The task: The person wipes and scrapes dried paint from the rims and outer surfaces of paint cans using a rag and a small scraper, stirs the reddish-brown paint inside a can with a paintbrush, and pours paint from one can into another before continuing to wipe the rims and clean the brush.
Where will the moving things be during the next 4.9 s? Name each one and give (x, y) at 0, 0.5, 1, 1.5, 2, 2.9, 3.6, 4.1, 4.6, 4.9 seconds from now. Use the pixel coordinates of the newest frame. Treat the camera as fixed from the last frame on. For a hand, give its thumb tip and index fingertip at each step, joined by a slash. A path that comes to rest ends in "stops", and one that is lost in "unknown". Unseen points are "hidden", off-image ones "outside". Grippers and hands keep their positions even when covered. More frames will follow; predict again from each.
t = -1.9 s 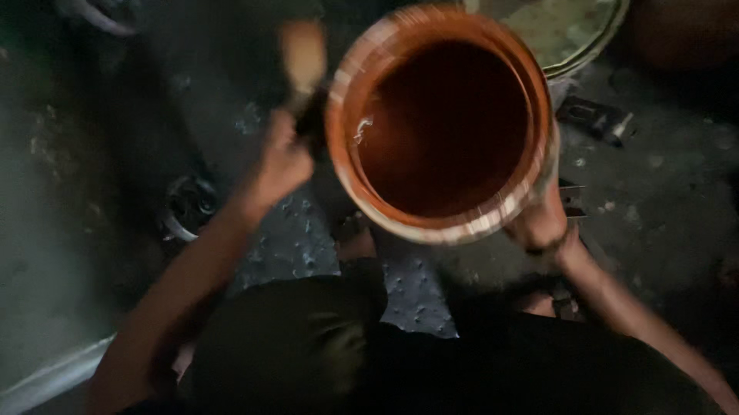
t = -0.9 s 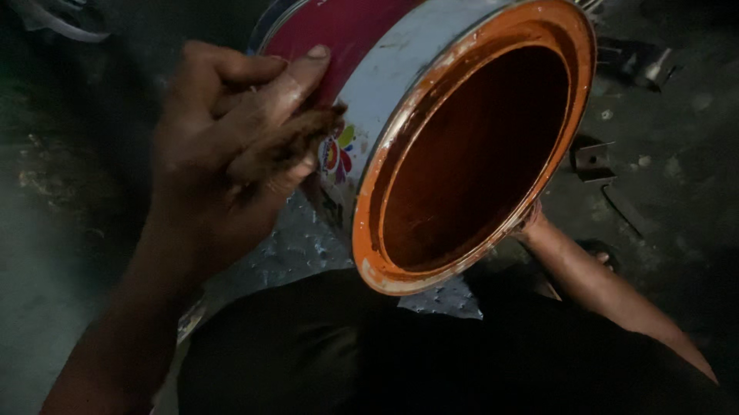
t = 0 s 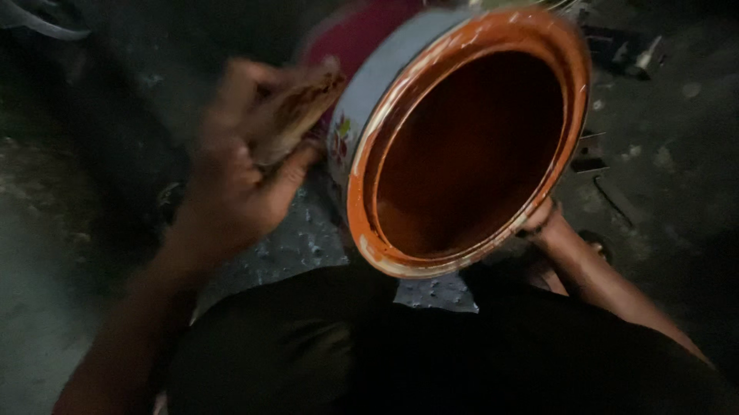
open pink and white paint can: (450, 136) (479, 154) (473, 169) (457, 134) (289, 103) (371, 102) (371, 102) (378, 108) (317, 114) (312, 84)
black-handled paintbrush: (283, 136) (372, 129) (348, 147) (312, 139) (188, 114) (227, 205) (547, 191) (608, 170) (547, 165) (625, 192)
paint-stained rag: hidden (579, 156) (574, 180) (511, 147) (422, 101) (545, 220) (543, 247) (408, 232) (369, 224) (337, 217)
left hand: (315, 156)/(310, 109) (379, 157)/(381, 162) (369, 156)/(360, 139) (353, 147)/(353, 86) (249, 139)/(253, 116) (257, 231)/(331, 218) (546, 228)/(558, 197) (421, 208)/(403, 206) (258, 181)/(274, 168) (262, 130)/(264, 127)
right hand: (491, 193)/(480, 175) (538, 184)/(558, 151) (518, 211)/(514, 200) (493, 180)/(482, 169) (421, 141)/(420, 114) (516, 233)/(516, 199) (557, 219)/(555, 182) (572, 150)/(590, 138) (527, 176)/(525, 157) (593, 202)/(595, 174)

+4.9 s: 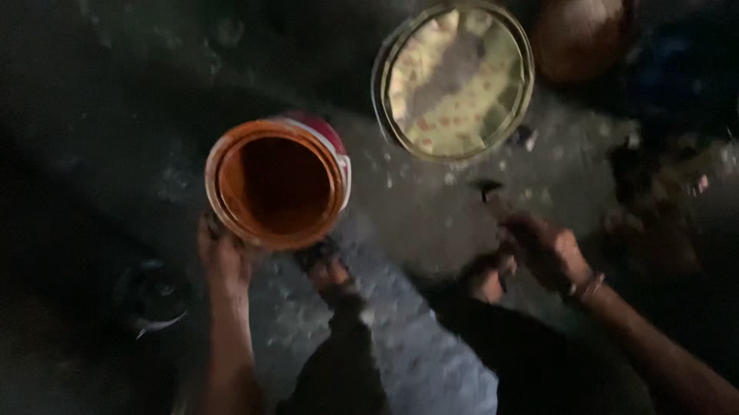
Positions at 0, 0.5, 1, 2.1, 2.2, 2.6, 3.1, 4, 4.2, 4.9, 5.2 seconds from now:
open pink and white paint can: (278, 181) (332, 229) hidden outside outside outside outside outside outside outside outside
black-handled paintbrush: (522, 233) (633, 383) hidden outside outside outside outside outside outside outside outside
paint-stained rag: (320, 289) (267, 309) outside hidden hidden outside outside outside outside outside outside
left hand: (224, 211)/(222, 205) (251, 256)/(248, 226) outside outside outside outside outside outside outside outside outside
right hand: (503, 241)/(502, 219) (589, 356)/(593, 338) outside outside outside outside outside outside outside outside outside

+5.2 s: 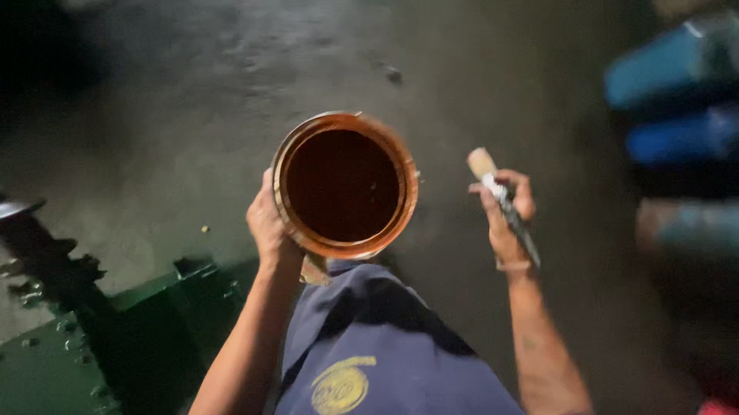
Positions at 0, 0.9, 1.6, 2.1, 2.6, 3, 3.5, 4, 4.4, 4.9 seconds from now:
open pink and white paint can: (344, 184) outside outside outside outside outside outside outside outside outside
black-handled paintbrush: (503, 204) outside outside outside outside outside outside outside outside outside
paint-stained rag: (314, 271) hidden outside outside outside outside outside outside outside outside
left hand: (269, 166)/(293, 164) outside outside outside outside outside outside outside outside outside
right hand: (488, 184)/(495, 172) outside outside outside outside outside outside outside outside outside

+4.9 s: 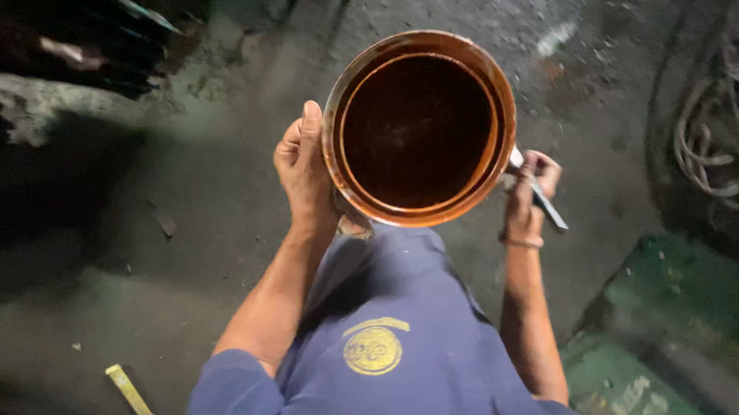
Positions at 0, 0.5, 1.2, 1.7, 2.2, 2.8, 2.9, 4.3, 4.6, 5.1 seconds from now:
open pink and white paint can: (418, 128) outside outside outside outside hidden hidden hidden hidden hidden
black-handled paintbrush: (533, 187) outside outside outside hidden hidden hidden hidden outside hidden
paint-stained rag: (353, 224) outside hidden hidden outside outside outside hidden hidden hidden
left hand: (307, 110)/(329, 143) outside outside outside outside unknown
right hand: (534, 160)/(530, 160) outside outside outside unknown

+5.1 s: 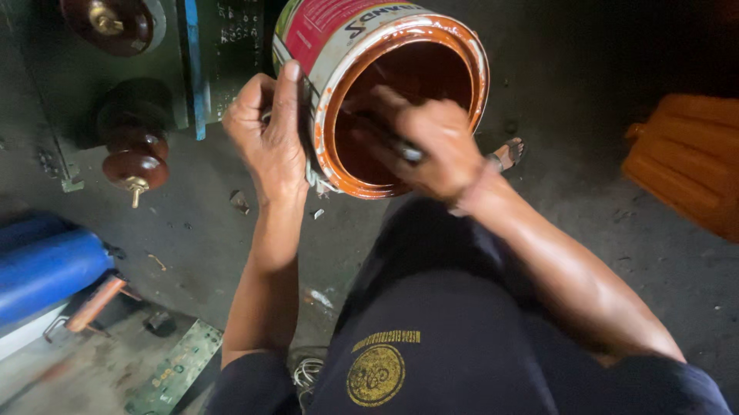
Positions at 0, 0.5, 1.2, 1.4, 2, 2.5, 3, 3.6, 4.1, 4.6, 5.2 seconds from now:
open pink and white paint can: (381, 90) (360, 127) (339, 87) (316, 116) (228, 277) (202, 358) (120, 366) (18, 303) outside outside outside
black-handled paintbrush: (387, 138) (449, 178) (554, 161) (466, 150) (282, 270) (199, 341) (97, 334) (12, 271) outside outside outside
paint-stained rag: (318, 182) (309, 214) (313, 184) (306, 205) (261, 332) (234, 382) (140, 376) (36, 317) outside outside outside
left hand: (290, 66)/(292, 109) (279, 113)/(287, 143) (269, 85)/(282, 110) (240, 116)/(259, 147) (201, 299)/(224, 310) (203, 384)/(212, 380) (122, 390)/(136, 386) (20, 324)/(30, 322) outside outside outside
right hand: (360, 133)/(369, 103) (497, 190)/(472, 181) (590, 180)/(598, 172) (483, 154)/(491, 141) (299, 280)/(291, 274) (205, 340)/(199, 343) (98, 330)/(93, 333) (7, 269)/(6, 266) outside outside outside

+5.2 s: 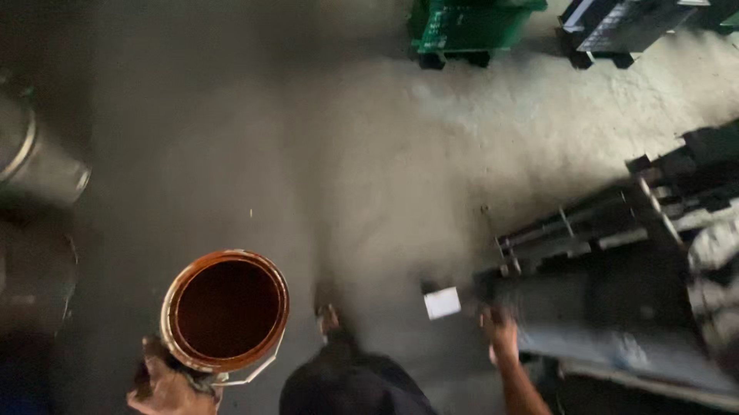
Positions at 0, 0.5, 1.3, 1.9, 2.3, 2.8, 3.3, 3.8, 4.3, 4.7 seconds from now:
open pink and white paint can: (225, 311) (226, 29) outside outside outside outside outside outside outside outside
black-handled paintbrush: (494, 302) (441, 164) outside outside outside outside outside outside outside outside
paint-stained rag: (202, 383) (220, 75) outside outside outside outside outside outside outside outside
left hand: (145, 321)/(153, 325) outside/(191, 10) outside outside outside outside outside outside outside outside
right hand: (480, 302)/(481, 303) (435, 154)/(439, 165) outside outside outside outside outside outside outside outside

